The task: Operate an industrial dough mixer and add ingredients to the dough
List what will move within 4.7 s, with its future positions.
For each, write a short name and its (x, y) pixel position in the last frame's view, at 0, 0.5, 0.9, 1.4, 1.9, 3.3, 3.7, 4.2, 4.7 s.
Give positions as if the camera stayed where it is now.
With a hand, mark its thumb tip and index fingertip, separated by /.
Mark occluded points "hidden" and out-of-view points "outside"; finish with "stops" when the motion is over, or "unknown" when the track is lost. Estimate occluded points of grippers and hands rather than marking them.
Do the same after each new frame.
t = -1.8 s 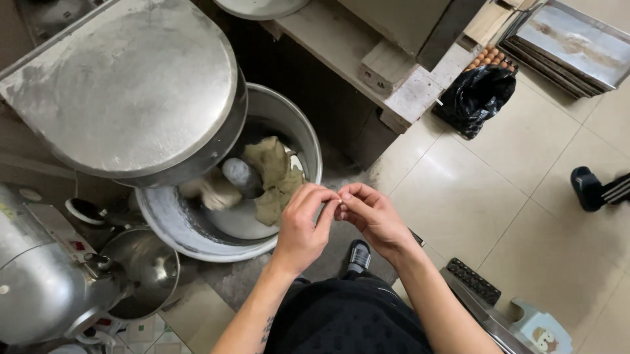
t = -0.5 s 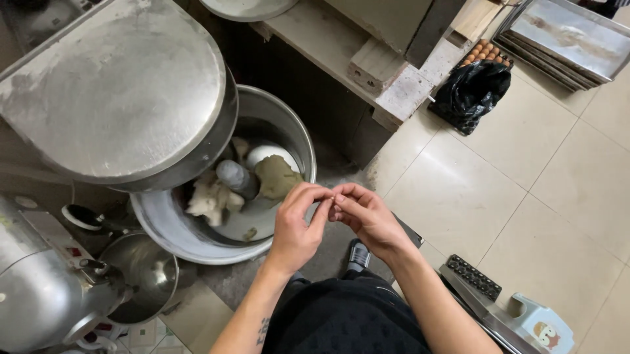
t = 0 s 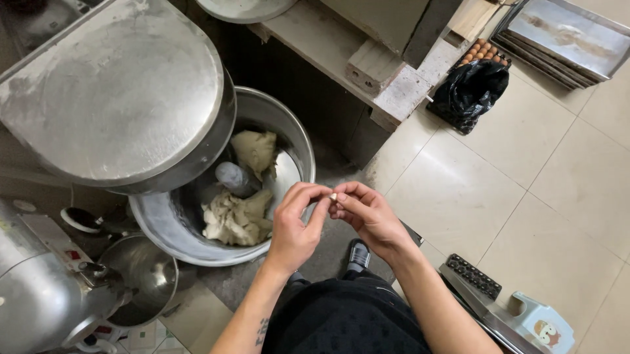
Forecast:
small pinch of dough: (333, 197) (335, 197) (338, 193) (343, 195) (341, 196) (321, 195) (307, 201) (268, 216) hidden
left hand: (330, 198)/(330, 195) (334, 198)/(334, 194) (336, 193)/(338, 190) (343, 197)/(342, 195) (337, 194)/(339, 194) (315, 193)/(319, 193) (306, 205)/(304, 198) (262, 221)/(267, 214) (198, 257)/(210, 281)
right hand: (338, 196)/(334, 191) (340, 194)/(335, 188) (343, 193)/(338, 188) (347, 194)/(342, 189) (345, 194)/(339, 191) (326, 192)/(321, 189) (311, 189)/(306, 188) (275, 213)/(269, 207) (279, 224)/(281, 230)

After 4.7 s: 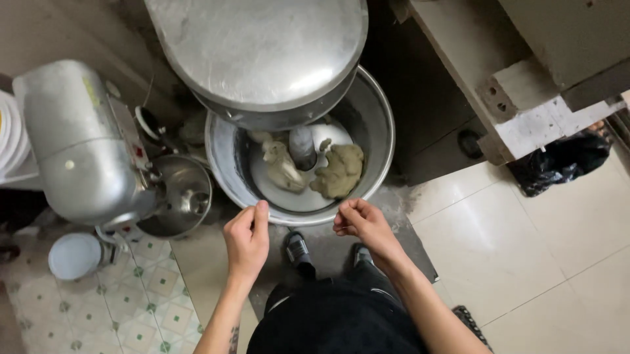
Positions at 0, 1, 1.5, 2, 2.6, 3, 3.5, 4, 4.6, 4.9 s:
left hand: (262, 203)/(262, 230) (431, 255)/(399, 213) (323, 186)/(333, 171) (231, 226)/(254, 211) (234, 236)/(246, 226) (236, 246)/(249, 237) (242, 253)/(251, 245) (261, 268)/(267, 261) (285, 220)/(287, 213) (328, 218)/(331, 188)
right hand: (342, 206)/(338, 212) (399, 192)/(373, 189) (322, 217)/(322, 186) (299, 203)/(300, 199) (311, 189)/(310, 190) (308, 182)/(307, 186) (297, 177)/(309, 176) (331, 186)/(329, 179) (345, 184)/(351, 192) (318, 204)/(330, 218)

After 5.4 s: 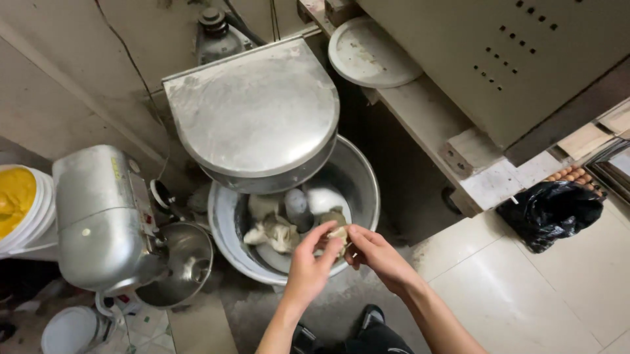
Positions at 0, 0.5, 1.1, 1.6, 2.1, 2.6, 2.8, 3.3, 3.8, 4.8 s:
small pinch of dough: (338, 236) (370, 250) (332, 252) (296, 258) (324, 237) (333, 219) (344, 214) (312, 222) stops
left hand: (335, 239)/(337, 226) (366, 251)/(366, 251) (335, 253)/(336, 254) (289, 247)/(289, 247) (292, 246)/(285, 245) (327, 224)/(331, 210) (340, 218)/(348, 207) (309, 222)/(313, 219) (310, 217)/(316, 213) (308, 220)/(312, 217)
right hand: (349, 229)/(339, 243) (375, 247)/(371, 223) (336, 258)/(335, 260) (303, 266)/(303, 271) (327, 237)/(322, 235) (333, 223)/(337, 224) (338, 220)/(343, 215) (312, 223)/(312, 226) (319, 216)/(314, 216) (313, 221)/(311, 218)

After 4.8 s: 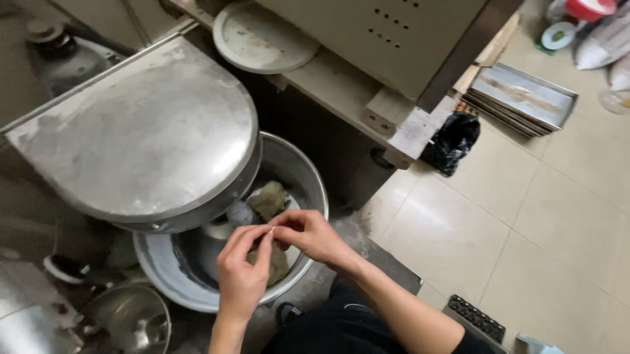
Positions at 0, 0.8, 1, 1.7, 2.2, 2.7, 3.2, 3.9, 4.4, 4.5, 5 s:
small pinch of dough: (273, 229) (273, 235) (274, 234) (276, 242) (277, 237) (275, 238) (279, 241) (279, 246) (280, 245) (281, 244) (276, 241)
left hand: (268, 234)/(272, 228) (265, 239)/(272, 233) (268, 237)/(270, 236) (275, 248)/(271, 242) (272, 242)/(274, 241) (272, 241)/(275, 240) (278, 244)/(274, 245) (278, 250)/(276, 250) (275, 248)/(275, 249) (277, 248)/(274, 247) (276, 245)/(271, 243)
right hand: (272, 231)/(268, 229) (278, 230)/(271, 232) (277, 232)/(274, 231) (276, 238)/(273, 229) (279, 231)/(276, 233) (278, 234)/(276, 236) (279, 236)/(278, 236) (280, 239)/(276, 237) (279, 237)/(277, 239) (280, 236)/(277, 238) (280, 236)/(277, 233)

